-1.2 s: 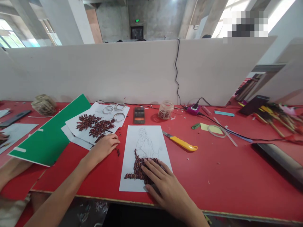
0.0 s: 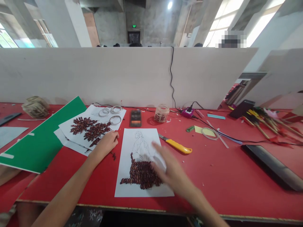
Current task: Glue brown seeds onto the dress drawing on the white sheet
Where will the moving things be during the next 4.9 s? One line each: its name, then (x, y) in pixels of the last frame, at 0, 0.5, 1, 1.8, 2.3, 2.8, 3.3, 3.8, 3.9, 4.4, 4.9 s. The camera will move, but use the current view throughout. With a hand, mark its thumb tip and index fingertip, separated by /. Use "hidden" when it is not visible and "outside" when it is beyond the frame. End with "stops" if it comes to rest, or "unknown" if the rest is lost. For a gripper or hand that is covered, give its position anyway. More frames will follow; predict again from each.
small clear glass jar with handle: (161, 113) (161, 112) (135, 117) (115, 127) (116, 128) (131, 117) (164, 112) (161, 115) stops
left hand: (114, 138)/(118, 139) (107, 128)/(110, 127) (100, 124)/(105, 123) (104, 126)/(111, 125) (105, 126)/(111, 125) (102, 125)/(108, 125) (120, 140)/(121, 141) (119, 138)/(116, 140) (120, 139)/(119, 140) (136, 156)/(139, 157) (134, 159)/(138, 158)
right hand: (154, 158)/(153, 139) (155, 114)/(164, 107) (139, 126)/(136, 113) (119, 129)/(112, 131) (122, 128)/(111, 130) (131, 125)/(131, 111) (158, 115)/(166, 109) (167, 126)/(175, 115) (170, 134)/(172, 124) (158, 173)/(151, 163) (157, 174)/(150, 164)

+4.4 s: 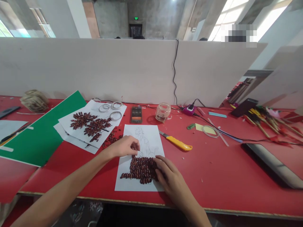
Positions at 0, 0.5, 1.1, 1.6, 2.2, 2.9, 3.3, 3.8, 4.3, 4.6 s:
left hand: (137, 153)/(139, 153) (135, 155)/(138, 155) (136, 171)/(138, 158) (137, 174)/(139, 166) (138, 174)/(140, 167) (138, 174)/(140, 167) (138, 174)/(140, 166) (137, 174)/(140, 166) (120, 147)/(125, 146) (113, 137)/(117, 140)
right hand: (159, 170)/(151, 160) (157, 171)/(150, 161) (150, 170)/(143, 163) (137, 153)/(139, 155) (140, 151)/(138, 153) (138, 152)/(136, 154) (144, 156)/(136, 153) (139, 163)/(134, 156) (145, 171)/(140, 155) (146, 181)/(140, 162)

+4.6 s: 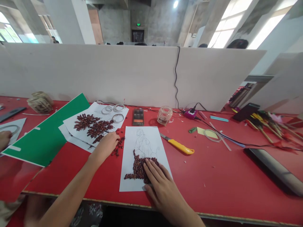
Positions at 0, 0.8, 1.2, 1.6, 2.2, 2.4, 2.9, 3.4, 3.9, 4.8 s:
left hand: (116, 138)/(119, 141) (138, 152)/(140, 155) (136, 153)/(138, 157) (137, 156)/(139, 157) (141, 161)/(146, 152) (140, 175)/(146, 158) (128, 151)/(133, 145) (116, 135)/(118, 138) (135, 148)/(138, 148) (135, 152)/(138, 152)

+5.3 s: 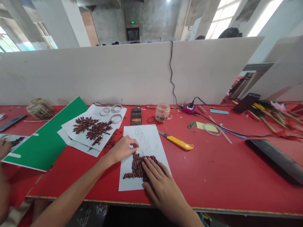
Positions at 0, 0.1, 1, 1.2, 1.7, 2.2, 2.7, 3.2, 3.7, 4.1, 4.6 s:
left hand: (136, 148)/(138, 148) (133, 146)/(138, 147) (126, 156)/(136, 150) (122, 138)/(125, 138) (126, 140)/(127, 143) (132, 147)/(136, 151) (134, 150)/(136, 151) (136, 164)/(137, 150) (131, 159)/(133, 148) (131, 149)/(134, 153) (134, 151)/(132, 156)

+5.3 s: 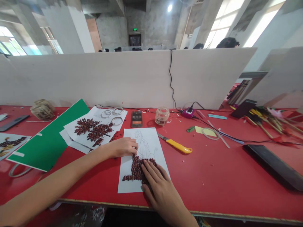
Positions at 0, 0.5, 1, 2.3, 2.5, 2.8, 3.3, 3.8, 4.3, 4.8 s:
left hand: (134, 153)/(135, 158) (112, 147)/(115, 148) (119, 148)/(120, 151) (134, 154)/(135, 156) (135, 154)/(136, 155) (139, 146)/(140, 149) (128, 150)/(133, 146) (128, 154)/(129, 155) (139, 156)/(141, 155) (140, 156)/(143, 158)

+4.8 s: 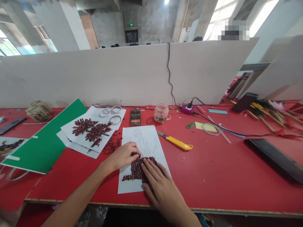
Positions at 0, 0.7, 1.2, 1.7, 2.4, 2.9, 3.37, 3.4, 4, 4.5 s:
left hand: (139, 154)/(142, 157) (140, 159)/(142, 157) (131, 161)/(140, 155) (116, 146)/(119, 146) (121, 145)/(123, 149) (135, 149)/(138, 148) (140, 155)/(145, 155) (140, 155)/(145, 155) (140, 156)/(145, 157) (138, 160)/(143, 156)

